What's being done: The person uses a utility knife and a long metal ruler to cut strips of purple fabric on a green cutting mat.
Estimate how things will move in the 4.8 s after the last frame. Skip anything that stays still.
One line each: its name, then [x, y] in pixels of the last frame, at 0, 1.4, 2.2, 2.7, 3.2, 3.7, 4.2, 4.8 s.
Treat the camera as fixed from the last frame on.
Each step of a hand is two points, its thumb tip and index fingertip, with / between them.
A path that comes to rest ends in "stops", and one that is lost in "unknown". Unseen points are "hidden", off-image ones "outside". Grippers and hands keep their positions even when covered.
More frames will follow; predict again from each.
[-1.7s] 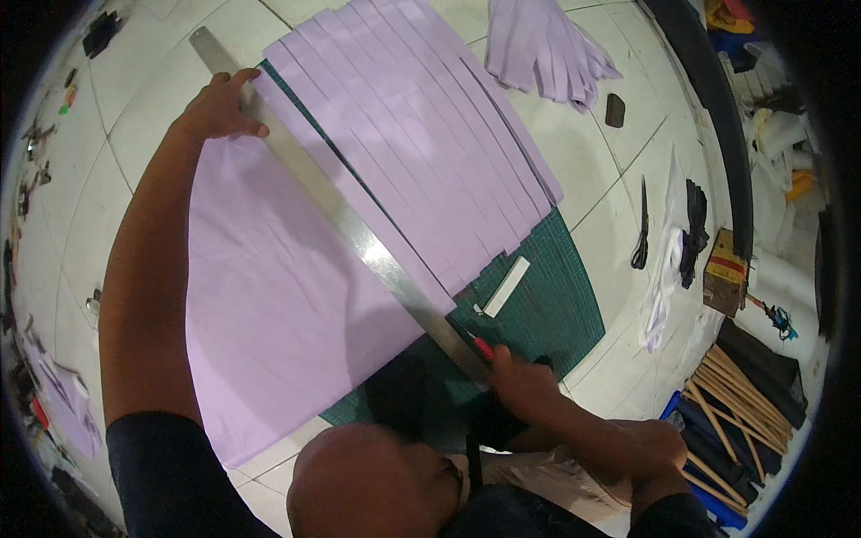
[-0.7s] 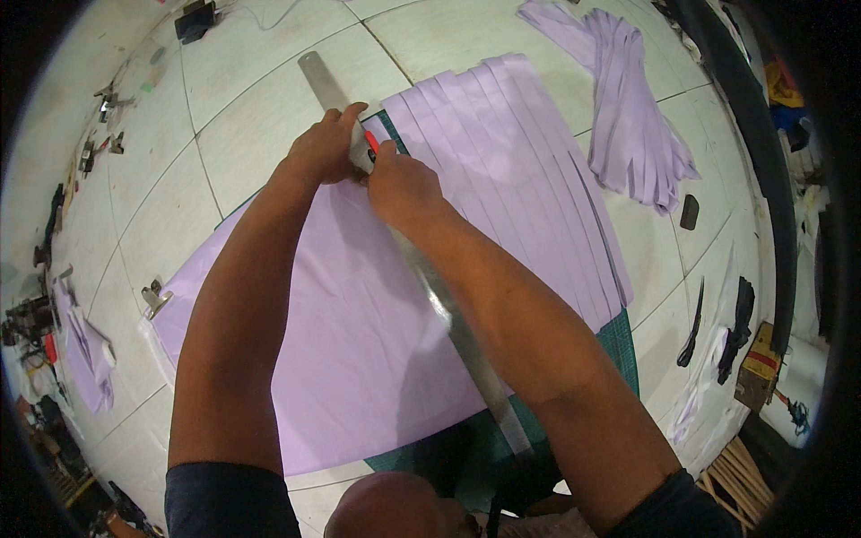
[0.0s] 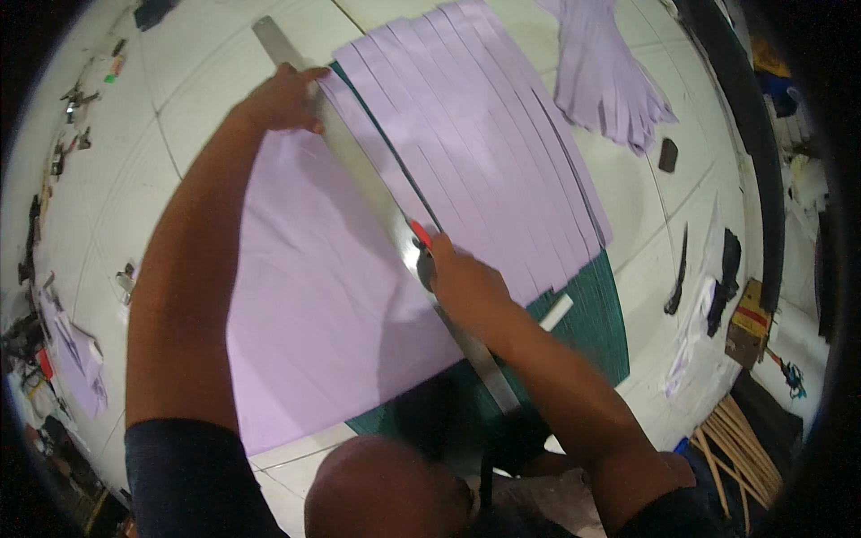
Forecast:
long metal ruler: [385, 208] [389, 211] [388, 207] [397, 213] [393, 198] [391, 211] [381, 208] [393, 229]
red utility knife: [421, 237] [330, 95] [440, 262] [517, 380] [394, 135] [330, 99] [360, 142] [514, 389]
left hand: [314, 129]/[331, 70] [322, 133]/[316, 62] [309, 127]/[327, 72] [320, 131]/[331, 69] [326, 133]/[315, 58] [322, 135]/[319, 65] [315, 130]/[327, 72] [311, 122]/[322, 65]
right hand: [442, 269]/[445, 256] [333, 129]/[351, 116] [457, 297]/[463, 285] [532, 406]/[538, 397] [405, 174]/[420, 165] [340, 127]/[352, 119] [380, 171]/[384, 161] [519, 409]/[527, 402]

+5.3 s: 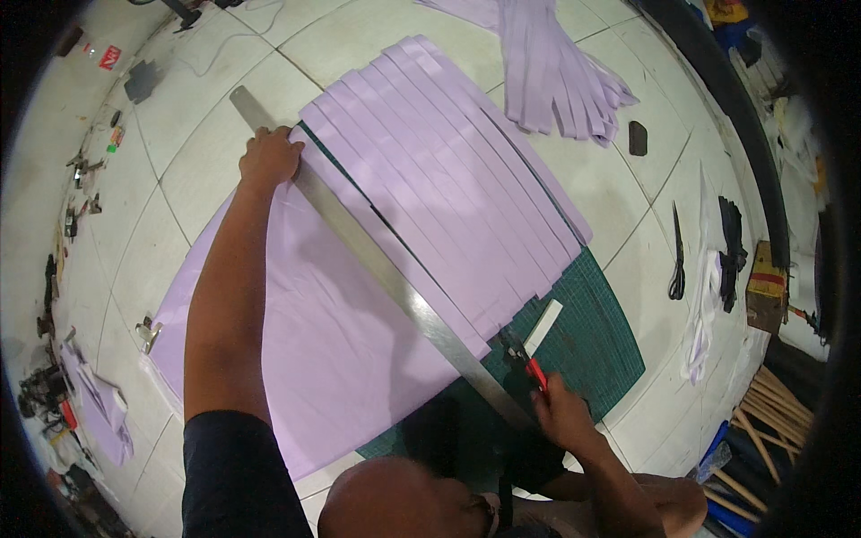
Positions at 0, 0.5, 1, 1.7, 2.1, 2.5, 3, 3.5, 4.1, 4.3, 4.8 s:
long metal ruler: [377, 261] [369, 284] [369, 284] [369, 284] [369, 284] [369, 284] [386, 261] [374, 251] [368, 253] [367, 268] [367, 272]
red utility knife: [534, 370] [535, 374] [610, 316] [641, 334] [576, 334] [579, 356] [519, 370] [486, 387] [483, 388] [481, 386] [477, 392]
left hand: [296, 148]/[282, 134] [293, 133]/[279, 131] [290, 182]/[269, 162] [313, 288]/[301, 265] [255, 389]/[233, 363] [315, 339]/[298, 316] [282, 193]/[266, 172] [281, 186]/[269, 166] [280, 184]/[266, 162] [285, 188]/[268, 164] [285, 190]/[270, 164]
right hand: [535, 397]/[546, 387] [536, 400]/[545, 390] [614, 342]/[622, 322] [640, 361]/[649, 341] [584, 359]/[588, 336] [586, 379]/[590, 360] [502, 402]/[527, 374] [470, 398]/[493, 378] [466, 403]/[486, 382] stops

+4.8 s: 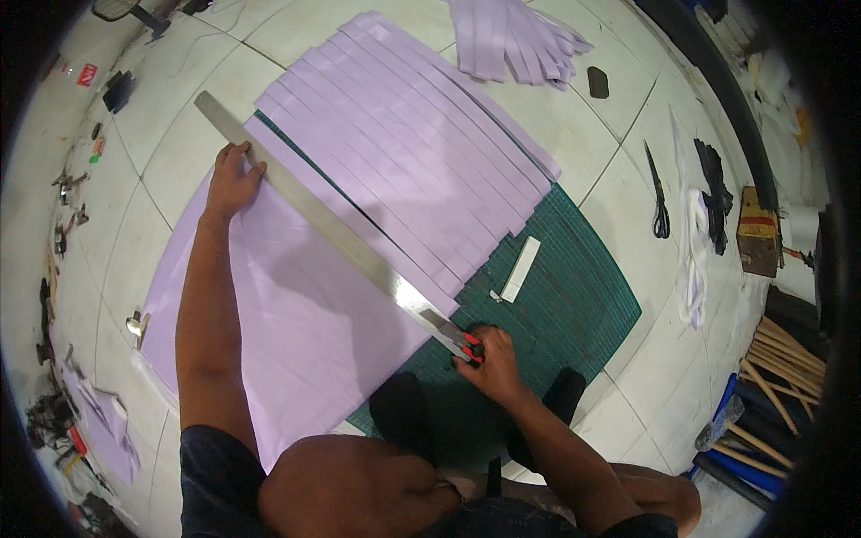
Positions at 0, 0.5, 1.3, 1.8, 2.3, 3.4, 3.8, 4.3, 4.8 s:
long metal ruler: [350, 246] [352, 251] [354, 250] [350, 250] [349, 253] [343, 213] stops
red utility knife: [467, 346] [548, 252] [518, 269] [510, 266] [508, 266] [309, 74] stops
small white measuring strip: [519, 269] [521, 270] [475, 293] [470, 293] [470, 292] [269, 115] stops
left hand: [259, 164]/[244, 143] [261, 165]/[244, 144] [276, 197]/[243, 142] [274, 197]/[241, 143] [275, 197]/[240, 147] [254, 171]/[248, 151] stops
right hand: [457, 360]/[471, 335] [527, 261]/[544, 241] [490, 277]/[499, 267] [485, 279]/[496, 267] [485, 280]/[497, 269] [294, 95]/[309, 90] stops

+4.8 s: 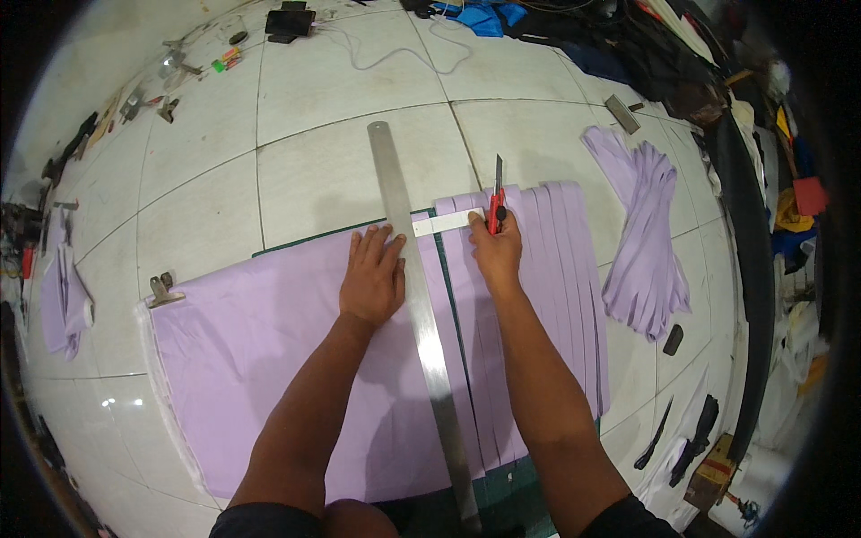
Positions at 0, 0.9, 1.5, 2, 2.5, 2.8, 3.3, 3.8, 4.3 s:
long metal ruler: [422, 320] [432, 364] [427, 372] [430, 375] [432, 371] [432, 368] [434, 363] [429, 349] [421, 343]
red utility knife: [496, 208] [585, 445] [538, 462] [537, 458] [536, 458] [536, 457] [568, 462] [482, 323] [419, 240]
small white measuring strip: [447, 222] [538, 464] [506, 488] [508, 489] [510, 490] [509, 489] [534, 481] [551, 499] [551, 499]
left hand: [397, 265]/[402, 237] [418, 270]/[397, 223] [393, 299]/[390, 213] [398, 296]/[393, 213] unknown
right hand: [473, 215]/[483, 222] [562, 443]/[564, 439] [519, 460]/[525, 455] [519, 458]/[525, 452] [520, 458]/[525, 450] [518, 456]/[523, 451] [552, 462]/[563, 461] [474, 349]/[486, 334] [421, 270]/[428, 262]

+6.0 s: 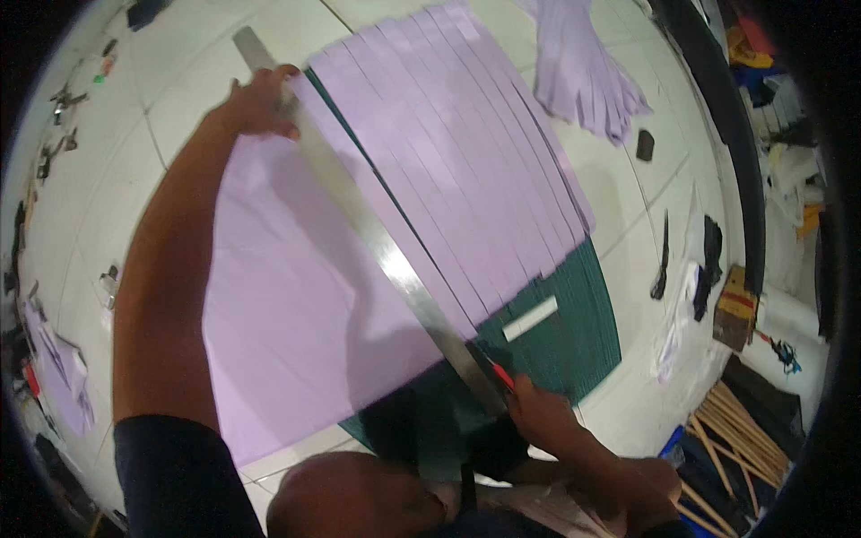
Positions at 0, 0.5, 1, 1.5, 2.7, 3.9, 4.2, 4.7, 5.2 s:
long metal ruler: [366, 223] [356, 199] [353, 196] [356, 208] [358, 199] [356, 207] [365, 216] [360, 208] [358, 201]
red utility knife: [502, 374] [327, 102] [292, 90] [318, 124] [361, 138] [354, 176] [447, 309] [472, 274] [298, 96]
left hand: [286, 135]/[295, 70] [290, 136]/[274, 57] [287, 132]/[288, 60] [286, 134]/[298, 69] [290, 133]/[278, 56] [282, 131]/[294, 68] [275, 129]/[291, 68] [281, 132]/[282, 62] [289, 130]/[274, 55]
right hand: [510, 399]/[521, 389] [337, 140]/[352, 131] [298, 119]/[314, 106] [337, 152]/[344, 141] [373, 175]/[386, 166] [379, 208]/[382, 193] [460, 336]/[468, 327] [475, 303]/[489, 295] [302, 125]/[320, 114]

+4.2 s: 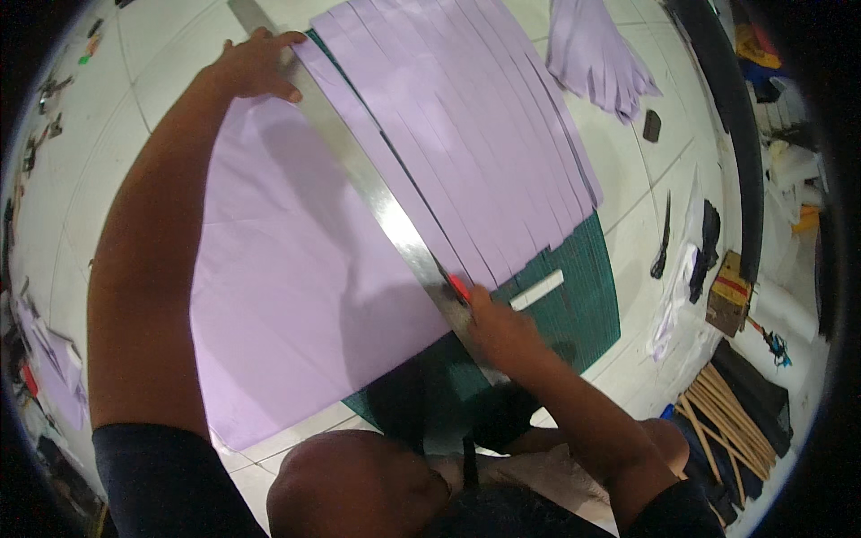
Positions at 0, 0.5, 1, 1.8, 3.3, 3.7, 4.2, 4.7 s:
long metal ruler: [374, 191] [369, 183] [368, 176] [374, 190] [371, 182] [365, 198] [372, 202] [339, 199]
red utility knife: [459, 288] [489, 253] [310, 65] [434, 246] [521, 349] [495, 344] [479, 349] [464, 352]
purple fabric strip: [390, 178] [390, 178] [390, 178] [390, 178] [390, 159] [390, 173] [381, 170] [381, 170]
left hand: [282, 100]/[300, 37] [288, 103]/[291, 31] [297, 101]/[282, 24] [289, 97]/[280, 21] [312, 33]/[298, 31] [305, 31]/[285, 25] [268, 91]/[252, 71] [258, 103]/[252, 74]
right hand: [472, 316]/[479, 307] [492, 283]/[504, 275] [313, 96]/[332, 84] [450, 278]/[457, 268] [515, 371]/[525, 362] [474, 365]/[499, 347] [464, 363]/[478, 347] [450, 371]/[471, 348]

